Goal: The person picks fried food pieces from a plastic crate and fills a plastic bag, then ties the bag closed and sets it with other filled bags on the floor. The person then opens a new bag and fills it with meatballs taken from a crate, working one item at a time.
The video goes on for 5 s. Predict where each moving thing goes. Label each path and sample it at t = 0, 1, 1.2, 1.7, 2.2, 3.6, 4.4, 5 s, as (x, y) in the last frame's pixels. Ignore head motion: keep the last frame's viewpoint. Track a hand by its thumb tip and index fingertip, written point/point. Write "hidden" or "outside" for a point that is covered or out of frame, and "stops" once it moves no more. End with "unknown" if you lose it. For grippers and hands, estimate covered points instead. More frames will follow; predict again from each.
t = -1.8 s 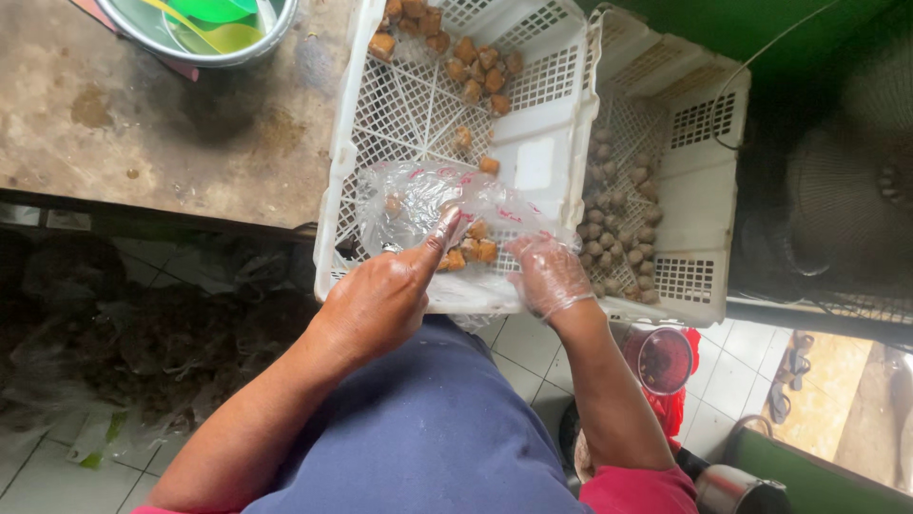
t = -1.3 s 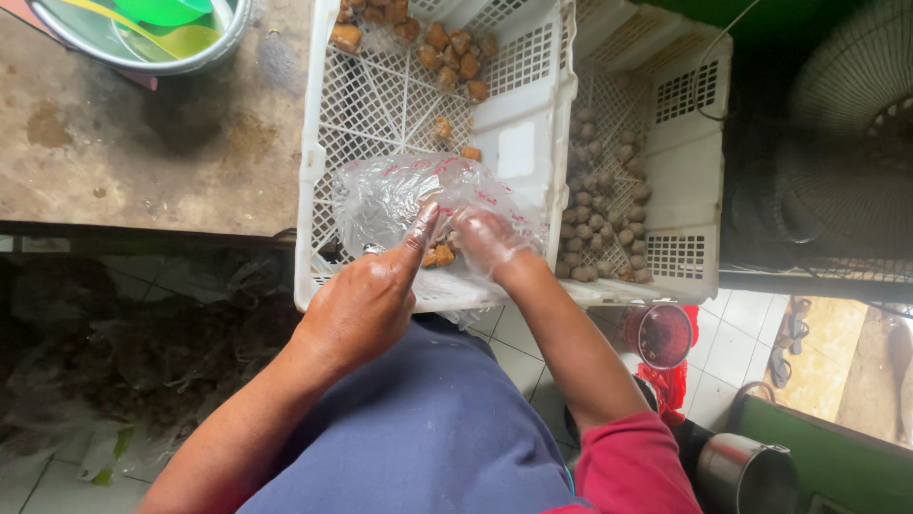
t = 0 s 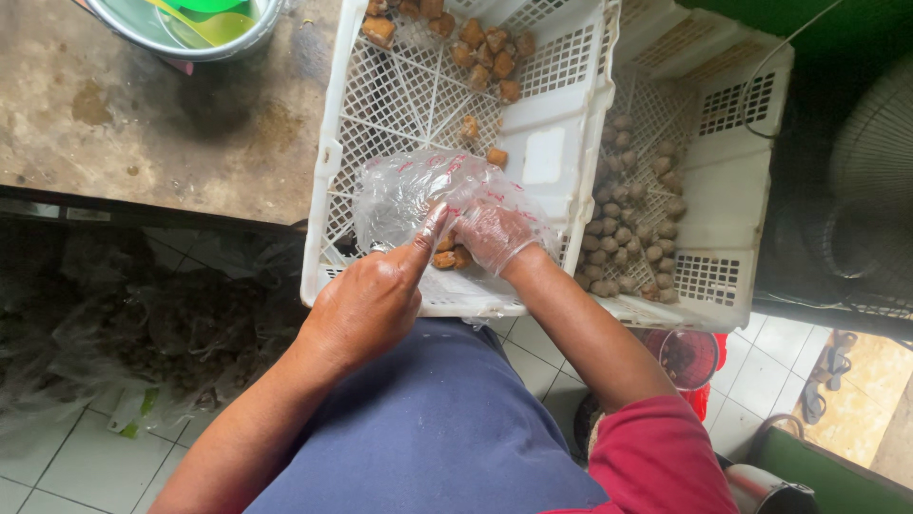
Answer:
fried food piece: (469, 128) (469, 128) (469, 128) (487, 97) (448, 257) hidden hidden hidden
fried food piece: (377, 30) (377, 30) (377, 30) (377, 30) (377, 30) (377, 30) (370, 22) (449, 60)
left hand: (401, 287)/(437, 197) (401, 282)/(425, 196) (400, 281)/(427, 194) (402, 269)/(404, 189) (401, 273)/(405, 184) (401, 275)/(416, 185) (401, 269)/(389, 187) (403, 269)/(400, 183)
right hand: (455, 230)/(438, 205) (502, 187)/(496, 184) (467, 115)/(469, 84) (474, 123)/(468, 104) (490, 252)/(465, 226) (463, 158)/(463, 140) (355, 48)/outside (453, 65)/(452, 29)

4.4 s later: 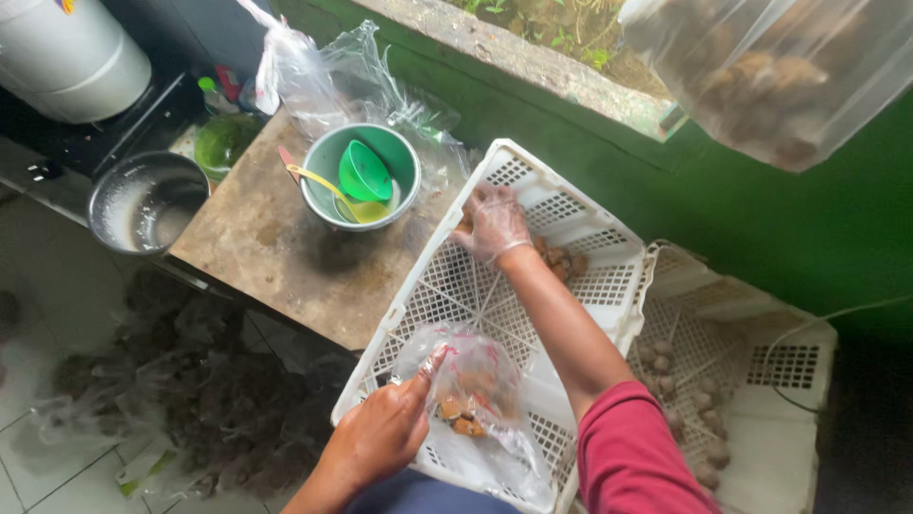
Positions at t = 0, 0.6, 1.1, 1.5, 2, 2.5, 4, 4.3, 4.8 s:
fried food piece: (464, 226) (515, 261) (577, 347) hidden hidden hidden hidden hidden hidden
fried food piece: hidden hidden (537, 319) (537, 319) (542, 296) (462, 427) hidden hidden hidden
fried food piece: hidden hidden hidden hidden hidden (531, 302) (483, 401) hidden hidden
fried food piece: hidden hidden hidden (512, 272) (512, 272) (512, 272) (512, 272) (512, 272) (514, 343)
left hand: (420, 417)/(433, 345) (420, 418)/(443, 345) (423, 416)/(445, 356) (420, 421)/(456, 348) stops
right hand: (448, 239)/(461, 193) (518, 266)/(524, 241) (578, 360)/(578, 328) (465, 399)/(466, 367) (539, 311)/(538, 307) (473, 432)/(458, 425) (495, 408)/(490, 393) (519, 257)/(522, 243) (512, 349)/(492, 333)

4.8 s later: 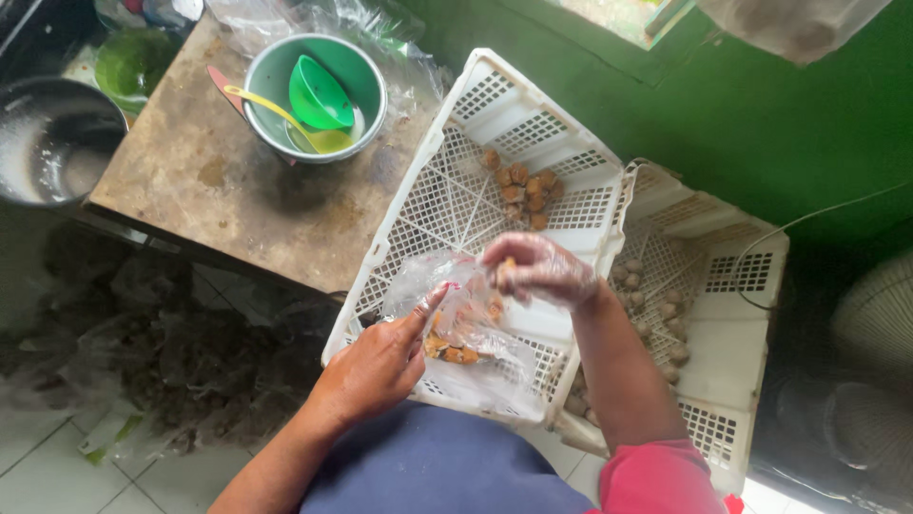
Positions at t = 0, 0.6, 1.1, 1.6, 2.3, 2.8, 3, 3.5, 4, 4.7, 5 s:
fried food piece: (538, 220) (515, 211) (510, 252) hidden hidden hidden hidden hidden hidden hidden hidden
fried food piece: hidden hidden hidden hidden (515, 230) (515, 230) (516, 240) (512, 270) hidden hidden hidden
right hand: (502, 277)/(479, 263) (500, 221)/(508, 190) (504, 255)/(489, 244) (510, 209)/(515, 198) (517, 203)/(519, 187) (466, 312)/(458, 306) (514, 245)/(515, 232) (500, 279)/(495, 267) (490, 181)/(494, 168) (479, 336)/(461, 318) (478, 169)/(485, 143)

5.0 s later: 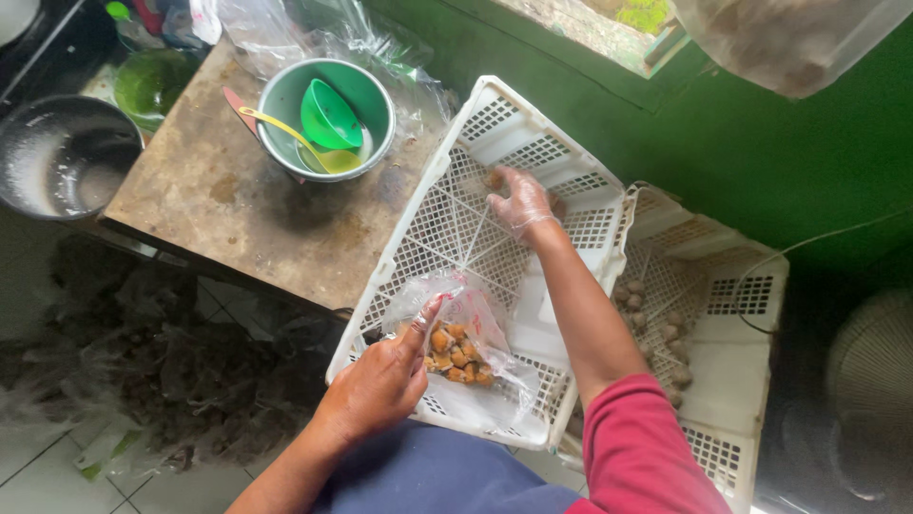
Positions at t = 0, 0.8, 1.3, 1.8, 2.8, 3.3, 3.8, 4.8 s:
fried food piece: (527, 233) (527, 233) (529, 224) (478, 352) hidden hidden hidden hidden
fried food piece: (540, 241) (540, 241) (540, 241) (540, 241) (523, 233) hidden hidden hidden
right hand: (482, 190)/(490, 165) (464, 339)/(455, 322) (521, 241)/(517, 227) (484, 369)/(476, 344) (516, 245)/(509, 231) (474, 315)/(471, 306) (521, 230)/(517, 220) (538, 210)/(534, 200)

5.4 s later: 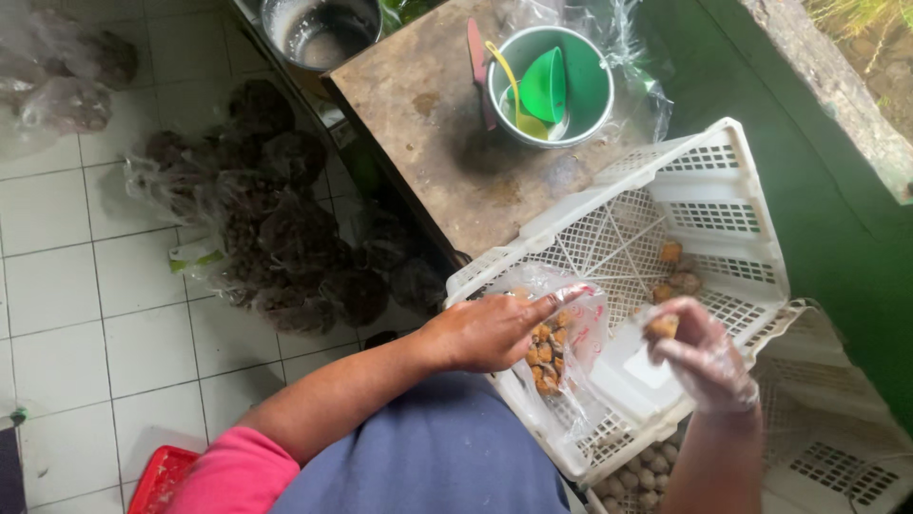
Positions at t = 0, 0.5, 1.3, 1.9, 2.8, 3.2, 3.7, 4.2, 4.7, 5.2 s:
fried food piece: hidden (667, 293) (574, 375) hidden hidden hidden hidden hidden hidden hidden
fried food piece: (671, 253) (671, 253) (671, 253) (671, 253) (671, 253) (671, 253) (671, 253) (671, 253) (659, 267) (647, 282)
left hand: (520, 337)/(575, 278) (516, 343)/(569, 283) (506, 342)/(558, 282) (509, 341)/(554, 278) (508, 342)/(559, 280) (515, 345)/(564, 281) (515, 341)/(562, 275) (516, 344)/(560, 277) (502, 344)/(541, 276) (503, 345)/(545, 276)
right hand: (658, 346)/(658, 320) (663, 303)/(664, 301) (567, 394)/(556, 364) (643, 275)/(664, 262) (607, 323)/(607, 311) (600, 372)/(590, 363) (616, 328)/(621, 308) (606, 339)/(619, 332) (646, 245)/(671, 222) (637, 277)/(637, 269)

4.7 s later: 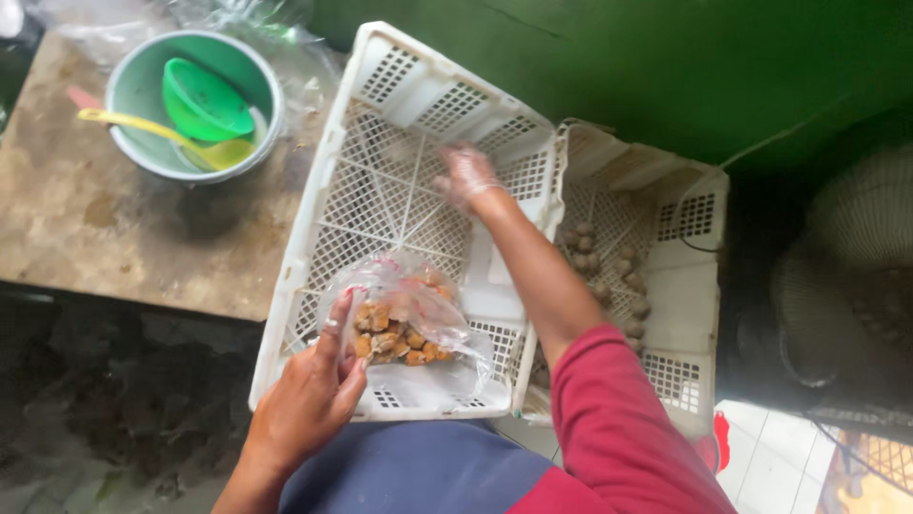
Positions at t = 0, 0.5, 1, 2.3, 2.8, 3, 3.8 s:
fried food piece: (451, 180) (450, 202) hidden hidden hidden hidden hidden
fried food piece: hidden hidden hidden hidden (597, 368) (602, 347) hidden
left hand: (361, 369)/(341, 287) (362, 369)/(344, 285) (362, 370)/(349, 286) (322, 352)/(282, 287) (336, 356)/(309, 279) (346, 357)/(326, 280) (352, 363)/(333, 281)
right hand: (425, 173)/(428, 137) (441, 204)/(438, 195) (456, 328)/(450, 316) (602, 389)/(611, 387) (597, 370)/(583, 356) (630, 342)/(598, 330) (549, 342)/(541, 291)

